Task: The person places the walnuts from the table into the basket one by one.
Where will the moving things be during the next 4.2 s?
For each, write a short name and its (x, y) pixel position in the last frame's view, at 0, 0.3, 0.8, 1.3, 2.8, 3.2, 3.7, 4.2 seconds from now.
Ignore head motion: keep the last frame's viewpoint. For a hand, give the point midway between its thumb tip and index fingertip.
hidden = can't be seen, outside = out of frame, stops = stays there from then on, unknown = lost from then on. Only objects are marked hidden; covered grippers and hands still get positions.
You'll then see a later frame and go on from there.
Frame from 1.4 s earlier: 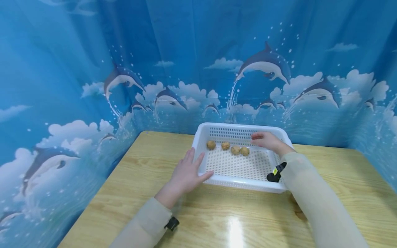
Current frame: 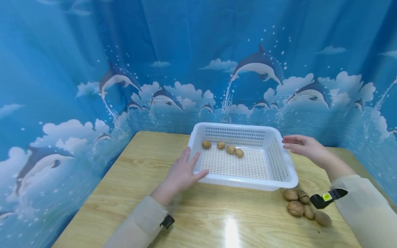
walnut with a dark seam: (304, 198) (304, 198) (304, 198) (303, 197) (313, 179) (312, 168) (295, 159) (282, 146)
right hand: (284, 141) (292, 150) (305, 172) (303, 191) (311, 176) (309, 165) (294, 154) (280, 142)

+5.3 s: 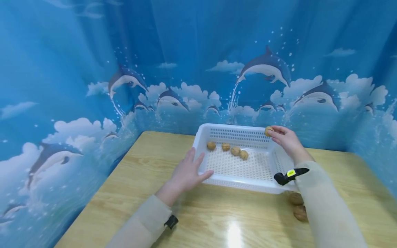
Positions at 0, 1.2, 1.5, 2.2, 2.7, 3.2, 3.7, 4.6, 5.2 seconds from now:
walnut with a dark seam: (269, 132) (249, 178) stops
right hand: (268, 128) (267, 130) (269, 128) (300, 149) (311, 165) (307, 183) (298, 195) (301, 195) (298, 193)

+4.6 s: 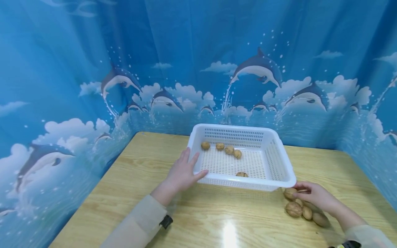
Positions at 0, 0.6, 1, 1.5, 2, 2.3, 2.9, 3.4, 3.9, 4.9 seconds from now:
oval brown walnut: (291, 194) (289, 191) (300, 183) (309, 172) (308, 154) (298, 148) (280, 139) (270, 132) (262, 130) (249, 140)
right hand: (292, 192) (289, 190) (299, 182) (310, 170) (309, 152) (299, 146) (279, 136) (270, 130) (262, 128) (252, 137)

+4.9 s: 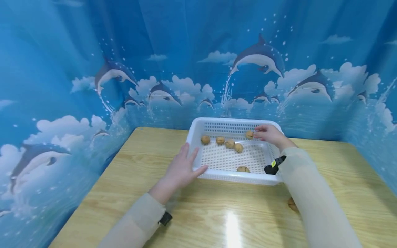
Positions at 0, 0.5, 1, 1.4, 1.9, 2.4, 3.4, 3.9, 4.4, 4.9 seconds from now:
oval brown walnut: (249, 134) (241, 143) stops
large wrinkled walnut: (293, 205) (293, 205) (293, 205) (293, 205) (293, 205) (293, 205) (295, 203) (300, 193) (311, 185) (310, 175)
right hand: (253, 131) (260, 123) (270, 125) (282, 136) (301, 152) (306, 173) (292, 202) (298, 191) (312, 183) (311, 172)

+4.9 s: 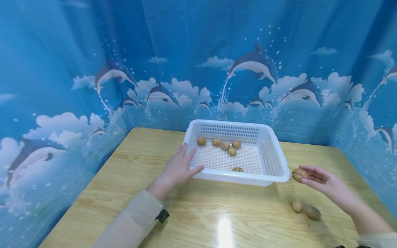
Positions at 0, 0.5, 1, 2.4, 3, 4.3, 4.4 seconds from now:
large wrinkled walnut: (300, 175) (288, 169) (276, 160) (261, 135) (256, 127) (254, 131) (254, 131)
right hand: (302, 172) (289, 165) (276, 157) (261, 132) (256, 124) (253, 128) (253, 128)

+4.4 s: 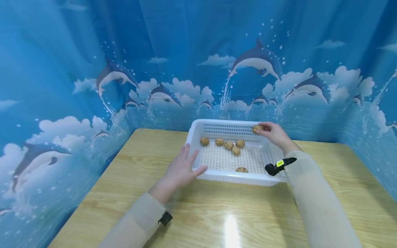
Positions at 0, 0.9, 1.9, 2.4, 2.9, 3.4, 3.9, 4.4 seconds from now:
large wrinkled walnut: (257, 130) (267, 173) stops
small pale walnut: (304, 207) (304, 207) (304, 207) (304, 207) (302, 208) (298, 206) (305, 194) (307, 178)
right hand: (257, 127) (266, 123) (302, 163) (300, 195) (298, 208) (297, 207) (303, 194) (306, 177)

